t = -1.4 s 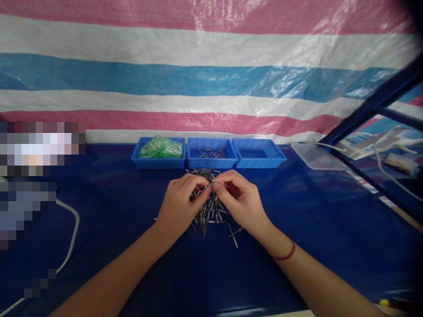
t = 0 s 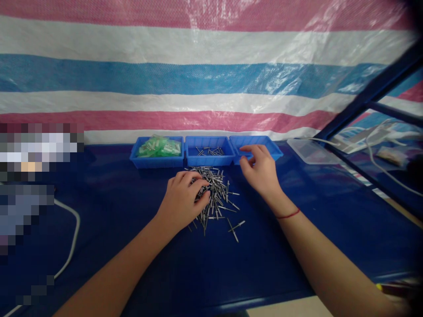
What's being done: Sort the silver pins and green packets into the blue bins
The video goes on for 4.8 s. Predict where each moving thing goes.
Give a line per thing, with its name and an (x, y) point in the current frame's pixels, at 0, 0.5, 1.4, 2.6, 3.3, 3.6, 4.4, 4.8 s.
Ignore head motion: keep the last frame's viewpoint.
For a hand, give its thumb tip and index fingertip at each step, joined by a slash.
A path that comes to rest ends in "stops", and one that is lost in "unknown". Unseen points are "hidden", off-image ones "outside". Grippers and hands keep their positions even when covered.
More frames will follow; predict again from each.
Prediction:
silver pin: hidden hidden (211, 175) (210, 179) (225, 154) hidden hidden hidden
left hand: (206, 192)/(209, 186) (210, 192)/(209, 188) (208, 178)/(211, 177) (206, 185)/(206, 184) (201, 191)/(208, 180) (223, 211)/(226, 199) (213, 204)/(222, 202) (218, 203)/(218, 202)
right hand: (244, 159)/(239, 151) (229, 168)/(223, 163) (211, 181)/(209, 178) (214, 183)/(212, 181) (232, 155)/(226, 157) (225, 166)/(220, 166) (222, 170)/(217, 171) (223, 169)/(217, 170)

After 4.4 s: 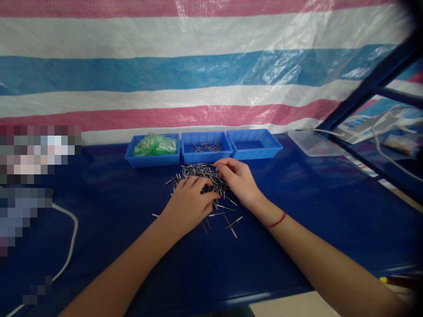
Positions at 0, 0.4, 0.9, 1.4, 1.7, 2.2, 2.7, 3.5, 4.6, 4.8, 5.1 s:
silver pin: hidden hidden (205, 175) (207, 178) (208, 177) (207, 177) (222, 147) hidden hidden hidden hidden
left hand: (210, 201)/(219, 199) (215, 200)/(215, 200) (203, 181)/(204, 180) (203, 180)/(204, 182) (206, 184)/(207, 183) (206, 184)/(206, 182) (206, 182)/(207, 174) (214, 194)/(215, 195) (211, 188)/(210, 188) (210, 191)/(210, 192) (210, 192)/(209, 196)
right hand: (219, 166)/(214, 168) (219, 166)/(214, 167) (209, 183)/(203, 178) (209, 182)/(211, 183) (209, 178)/(211, 177) (213, 179)/(207, 177) (224, 152)/(220, 156) (223, 160)/(219, 160) (221, 162)/(217, 166) (221, 162)/(217, 166) (218, 164)/(216, 169)

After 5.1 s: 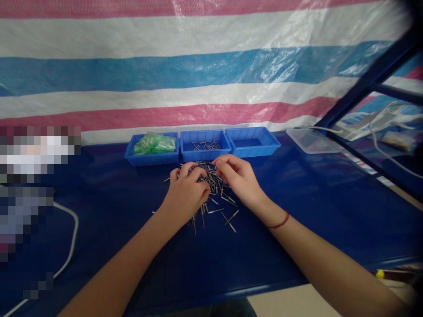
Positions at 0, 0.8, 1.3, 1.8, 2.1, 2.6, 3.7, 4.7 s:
silver pin: hidden (202, 173) (203, 175) (202, 172) (216, 153) hidden hidden hidden
left hand: (209, 189)/(208, 194) (199, 174)/(201, 177) (204, 179)/(205, 181) (200, 176)/(201, 177) (201, 176)/(201, 174) (204, 185)/(211, 180) (210, 186)/(210, 182) (200, 176)/(200, 176)
right hand: (217, 162)/(214, 167) (205, 177)/(208, 179) (207, 178)/(203, 176) (206, 177)/(201, 175) (219, 159)/(213, 162) (227, 150)/(221, 153) (217, 160)/(213, 163) (205, 175)/(202, 176)

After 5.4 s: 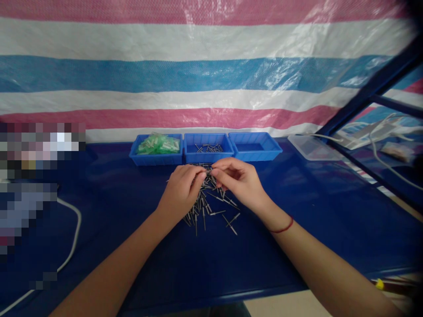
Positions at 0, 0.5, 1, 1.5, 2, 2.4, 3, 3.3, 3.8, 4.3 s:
silver pin: hidden hidden hidden (207, 174) (209, 174) (208, 176) (207, 175) (224, 151) hidden hidden
left hand: (204, 177)/(206, 174) (204, 184)/(207, 182) (207, 187)/(205, 187) (204, 176)/(204, 178) (207, 181)/(208, 182) (207, 183)/(207, 183) (204, 179)/(203, 180) (205, 181)/(207, 172) (207, 190)/(210, 187) (204, 190)/(205, 192)
right hand: (213, 172)/(215, 169) (227, 156)/(226, 147) (217, 167)/(215, 160) (210, 177)/(207, 176) (211, 175)/(212, 173) (211, 177)/(208, 175) (210, 178)/(205, 179) (227, 156)/(222, 159) (232, 153)/(226, 152) (219, 176)/(213, 176)

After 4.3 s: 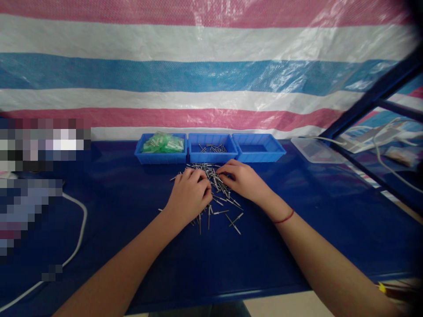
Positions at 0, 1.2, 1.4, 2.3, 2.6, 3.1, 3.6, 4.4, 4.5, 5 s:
blue bin with green packets: (161, 149) (161, 149) (161, 149) (161, 149) (161, 149) (160, 146) (158, 154) (157, 156) stops
blue bin with silver pins: (212, 149) (212, 149) (212, 149) (212, 149) (212, 149) (210, 149) (210, 154) (211, 158) stops
silver pin: hidden hidden (210, 176) (212, 178) (216, 152) hidden hidden hidden hidden hidden
left hand: (208, 189)/(208, 191) (209, 183)/(209, 184) (208, 179)/(208, 180) (209, 182)/(208, 184) (206, 182)/(207, 176) (177, 161)/(177, 152) (169, 166)/(172, 162) (169, 169)/(174, 166) stops
right hand: (223, 176)/(217, 176) (223, 172)/(217, 171) (212, 179)/(212, 179) (217, 183)/(211, 185) (219, 157)/(215, 162) (218, 158)/(212, 155) (221, 165)/(213, 163) (221, 170)/(215, 161) (227, 167)/(226, 150) (247, 166)/(242, 157)

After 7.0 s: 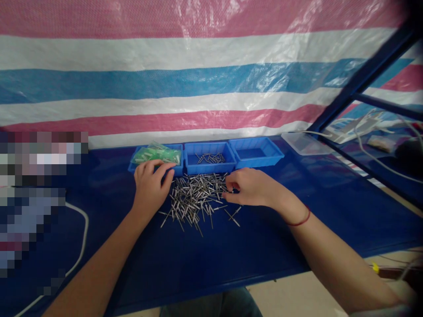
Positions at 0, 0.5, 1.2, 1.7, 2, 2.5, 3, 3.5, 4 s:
silver pin: (223, 195) (210, 192) (201, 189) (199, 186) (210, 164) hidden hidden hidden hidden
left hand: (172, 172)/(175, 165) (202, 194)/(204, 186) (200, 195)/(202, 195) (196, 191)/(196, 191) (196, 190)/(198, 189) (190, 206)/(196, 208) (209, 217)/(206, 213) (205, 211)/(203, 212) (204, 195)/(205, 198)
right hand: (226, 194)/(234, 194) (216, 192)/(216, 195) (206, 191)/(202, 189) (206, 191)/(199, 189) (215, 169)/(209, 174) (221, 166)/(215, 170) (216, 173)/(211, 178) (214, 176)/(209, 180) (205, 187)/(206, 195)

